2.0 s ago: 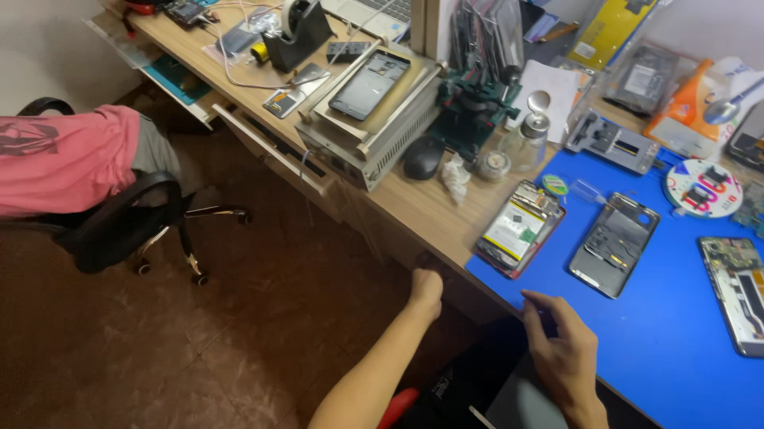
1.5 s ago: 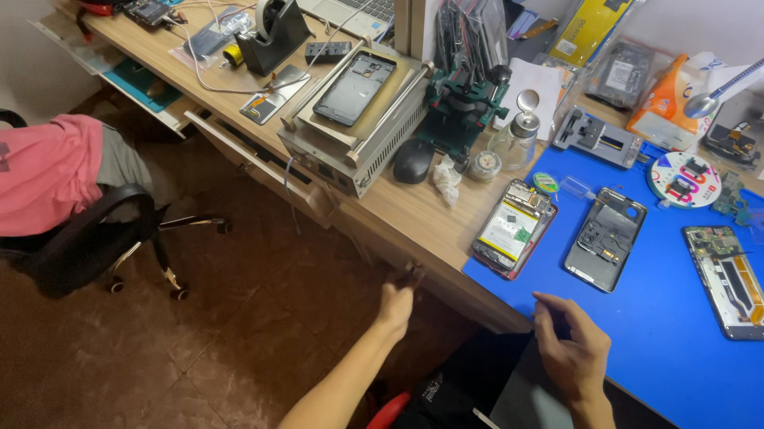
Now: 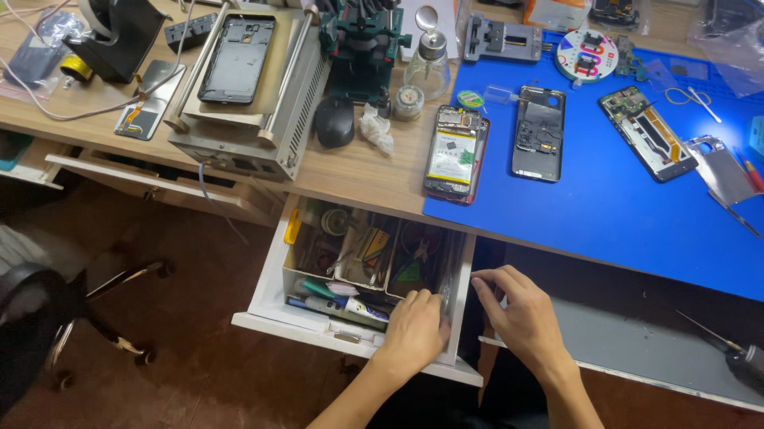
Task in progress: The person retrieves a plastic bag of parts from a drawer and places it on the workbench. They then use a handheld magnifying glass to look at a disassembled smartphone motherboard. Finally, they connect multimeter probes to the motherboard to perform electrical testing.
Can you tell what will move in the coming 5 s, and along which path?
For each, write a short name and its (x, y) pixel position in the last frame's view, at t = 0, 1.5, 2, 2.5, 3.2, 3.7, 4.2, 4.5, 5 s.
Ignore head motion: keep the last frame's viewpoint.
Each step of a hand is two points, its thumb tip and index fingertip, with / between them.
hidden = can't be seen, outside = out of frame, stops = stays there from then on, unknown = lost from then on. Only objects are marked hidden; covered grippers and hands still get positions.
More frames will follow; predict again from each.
white desk drawer: (364, 286) (364, 286) (364, 286) (364, 286) (363, 284) (367, 241) stops
clear plastic bag of parts: hidden (422, 283) (435, 237) (430, 238) (615, 223) (654, 227) (640, 231) (636, 210) (650, 212)
left hand: (446, 326)/(440, 316) (394, 265)/(403, 249) (421, 286)/(427, 259) (409, 270)/(417, 249) (467, 347)/(466, 326) (535, 260)/(540, 236) (595, 230)/(589, 199) (601, 212)/(585, 189) (600, 200)/(601, 173)
right hand: (478, 290)/(475, 287) (482, 293)/(483, 258) (487, 284)/(481, 277) (476, 295)/(472, 282) (610, 274)/(609, 258) (633, 278)/(639, 256) (715, 242)/(722, 225) (711, 225)/(713, 224) (720, 214)/(729, 207)

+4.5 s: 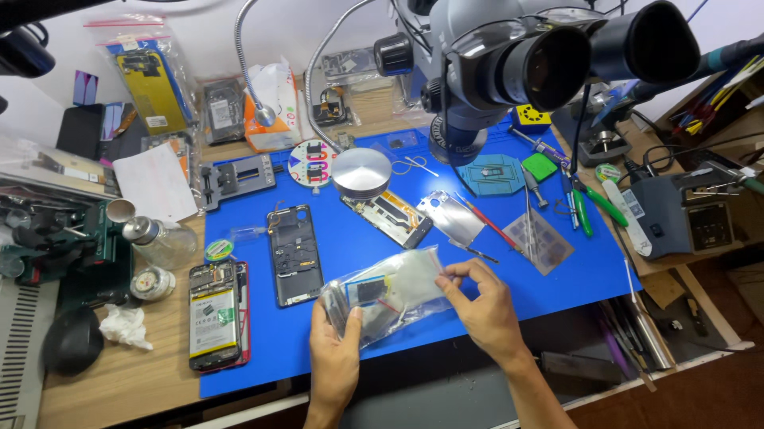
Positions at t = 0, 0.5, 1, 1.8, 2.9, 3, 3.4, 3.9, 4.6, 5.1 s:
clear plastic bag of parts: (388, 296) (406, 285) (415, 281) (426, 288) (424, 280) (424, 280) (424, 280) (424, 280) (425, 274) (419, 271)
wide grey pull-out tool tray: (531, 369) (531, 369) (531, 369) (531, 369) (520, 380) (520, 388) (536, 390) (520, 360) stops
left hand: (358, 314)/(345, 291) (342, 312)/(329, 290) (322, 311)/(314, 297) (431, 332)/(384, 270) (426, 348)/(423, 328) (423, 349)/(422, 330) (430, 359)/(426, 336) (414, 329)/(395, 300) (430, 317)/(383, 263) (421, 310)/(369, 265)
right hand: (441, 287)/(444, 283) (450, 268)/(454, 259) (458, 265)/(461, 249) (471, 273)/(460, 285) outside outside outside (521, 424)/outside (462, 268)/(469, 264) (459, 268)/(458, 262)

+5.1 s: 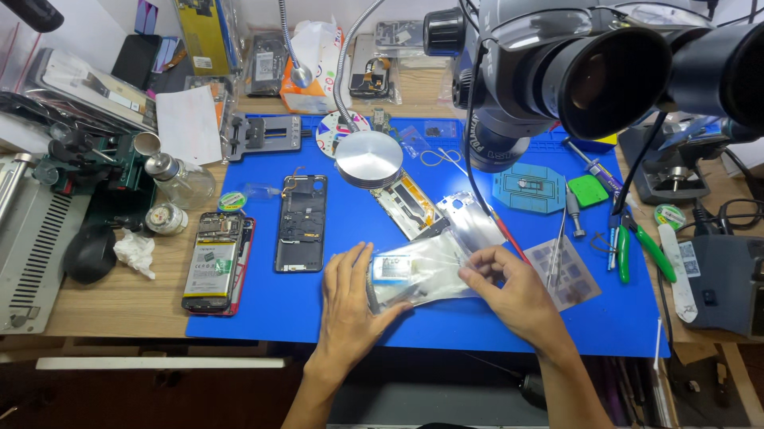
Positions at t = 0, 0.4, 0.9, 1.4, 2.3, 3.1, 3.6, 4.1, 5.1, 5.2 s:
clear plastic bag of parts: (420, 272) (423, 285) (411, 281) (415, 281) (408, 273) (393, 272) stops
silver handheld magnifier: hidden hidden hidden hidden hidden outside outside outside (402, 267) (411, 269)
left hand: (413, 311)/(371, 252) (367, 288)/(346, 253) (370, 289)/(355, 249) (368, 285)/(362, 249) (344, 285)/(351, 259) (328, 289)/(322, 266) outside outside (311, 264)/(257, 236) (313, 260)/(261, 233)
right hand: (464, 280)/(465, 273) (473, 287)/(460, 272) (465, 287)/(472, 293) (480, 285)/(453, 271) (450, 299)/(452, 293) (393, 306)/(386, 304) (352, 299)/(346, 297) (302, 308)/(298, 308) (418, 283)/(398, 269) (428, 285)/(411, 274)

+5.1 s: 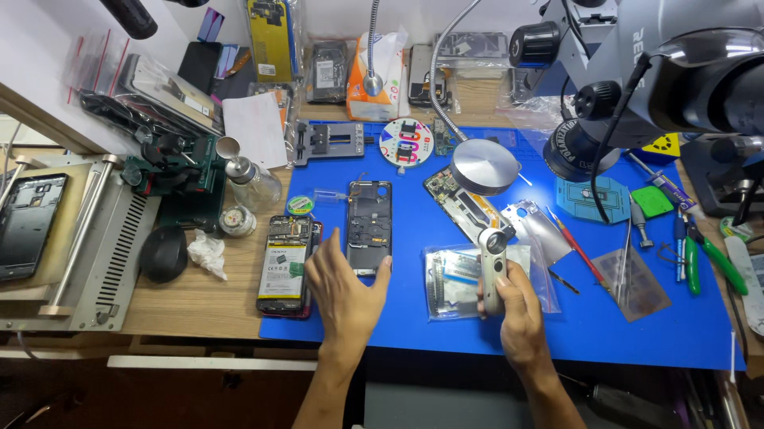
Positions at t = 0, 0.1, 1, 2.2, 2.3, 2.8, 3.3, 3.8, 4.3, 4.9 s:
clear plastic bag of parts: (477, 282) (477, 282) (488, 291) (513, 294) stops
silver handheld magnifier: (493, 269) (498, 271) (560, 280) (527, 251) (541, 242) (505, 262) (484, 273) stops
phone frame with motherboard and orange flex cable: (468, 209) (468, 209) (468, 209) (447, 229) (442, 222) (443, 222) (438, 228) stops
left hand: (388, 265)/(336, 237) (390, 262)/(339, 235) (467, 289)/(464, 275) (396, 232)/(423, 222) (391, 231)/(424, 214) (450, 263)/(425, 216) (448, 265)/(446, 241) stops
right hand: (503, 286)/(477, 272) (511, 288)/(487, 278) (531, 295)/(550, 296) (509, 260)/(529, 258) (508, 264)/(534, 263) (512, 276)/(487, 275) (465, 295)/(477, 271) (463, 299)/(476, 276) stops

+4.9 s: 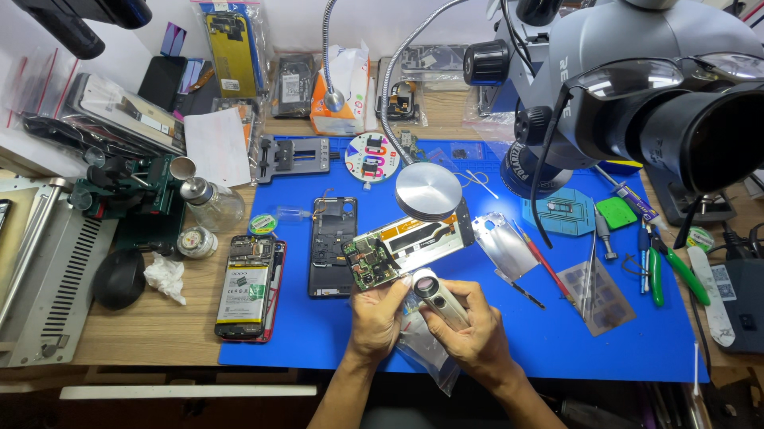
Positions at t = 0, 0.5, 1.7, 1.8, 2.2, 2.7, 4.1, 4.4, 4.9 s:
silver handheld magnifier: (442, 300) (442, 300) (443, 302) (443, 302) (445, 301) (502, 282) (435, 315) stops
right hand: (424, 322)/(438, 294) (426, 322)/(439, 293) (426, 323)/(441, 294) (427, 324)/(442, 294) (430, 321)/(444, 294) (500, 294)/(497, 289) (419, 336)/(433, 305) stops

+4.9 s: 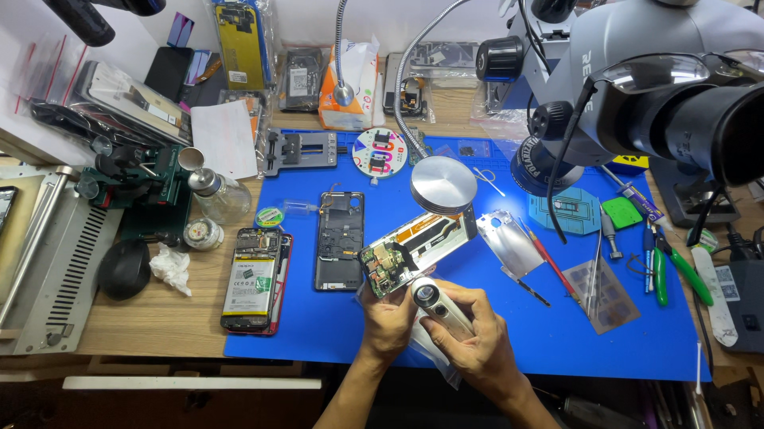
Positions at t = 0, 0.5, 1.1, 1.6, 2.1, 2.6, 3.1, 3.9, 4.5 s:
silver handheld magnifier: (442, 310) (443, 310) (446, 310) (445, 309) (482, 294) (440, 313) (439, 314) (443, 315) (485, 299)
left hand: (424, 288)/(412, 264) (425, 289)/(413, 262) (422, 286)/(415, 267) (420, 288)/(412, 266) (422, 286)/(417, 260) (422, 288)/(422, 267) (427, 291)/(426, 268) (429, 290)/(429, 270) (423, 288)/(424, 265)
right hand: (426, 332)/(442, 300) (427, 333)/(443, 300) (430, 330)/(445, 298) (429, 330)/(445, 297) (462, 313)/(483, 285) (429, 336)/(442, 303) (428, 338)/(441, 303) (431, 338)/(443, 303) (467, 320)/(487, 289)

